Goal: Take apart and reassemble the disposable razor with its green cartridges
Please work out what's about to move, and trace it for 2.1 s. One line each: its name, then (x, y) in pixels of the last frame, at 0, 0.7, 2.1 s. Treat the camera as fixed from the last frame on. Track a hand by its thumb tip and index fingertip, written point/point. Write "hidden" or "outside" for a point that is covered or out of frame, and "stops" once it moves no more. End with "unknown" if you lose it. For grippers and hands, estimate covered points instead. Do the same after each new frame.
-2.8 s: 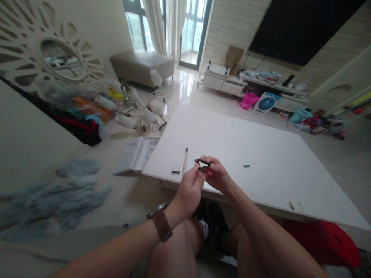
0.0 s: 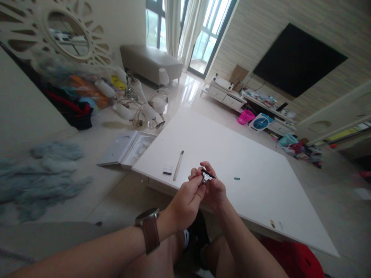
razor handle with silver head: (202, 184) (201, 181) (190, 193)
green and black razor cartridge: (208, 173) (208, 170) (194, 172)
left hand: (207, 183)/(209, 189) (204, 178)/(205, 189) (189, 164)/(196, 190)
right hand: (211, 181)/(203, 164) (215, 175)/(204, 164) (225, 163)/(209, 148)

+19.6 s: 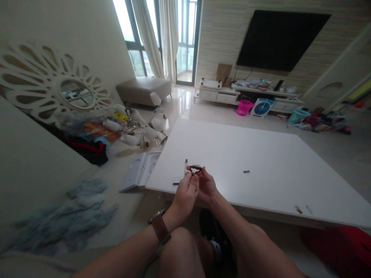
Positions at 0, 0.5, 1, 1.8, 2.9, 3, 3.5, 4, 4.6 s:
razor handle with silver head: hidden (193, 177) (193, 178) (194, 180) (194, 182) (194, 183) (190, 181) (192, 185) (194, 188)
green and black razor cartridge: (196, 168) (196, 168) (197, 168) (198, 169) (198, 168) (198, 168) (225, 176) (225, 176) (235, 180)
right hand: (198, 166)/(194, 168) (200, 168)/(195, 168) (200, 169)/(195, 169) (201, 171)/(196, 166) (200, 171)/(194, 166) (199, 170)/(193, 165) (195, 167)/(192, 169) (206, 180)/(203, 175) (235, 180)/(231, 180)

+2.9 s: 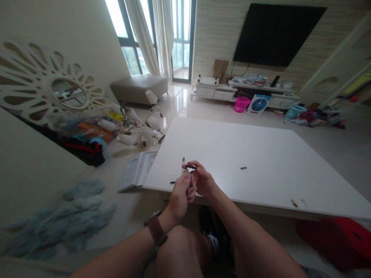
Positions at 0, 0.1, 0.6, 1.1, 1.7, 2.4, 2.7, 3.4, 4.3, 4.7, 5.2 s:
razor handle with silver head: (190, 181) (189, 181) (185, 180) (188, 183) (190, 186) (192, 188) (194, 190) (205, 204) stops
green and black razor cartridge: (192, 166) (192, 166) (219, 173) (219, 173) (232, 177) (252, 178) (248, 174) (243, 173) stops
left hand: (192, 172)/(191, 184) (192, 172)/(191, 184) (189, 169)/(188, 181) (191, 171)/(191, 182) (196, 176)/(194, 186) (197, 179)/(195, 188) (200, 181)/(198, 191) (216, 204)/(203, 214) (216, 206)/(205, 214) (218, 208)/(203, 215) (220, 211)/(204, 215)
right hand: (195, 169)/(190, 164) (195, 168)/(189, 163) (192, 165)/(189, 167) (203, 178)/(201, 173) (233, 176)/(229, 177) (250, 177)/(248, 177) (244, 174)/(241, 172) (177, 186)/(175, 183) (177, 181)/(176, 182) stops

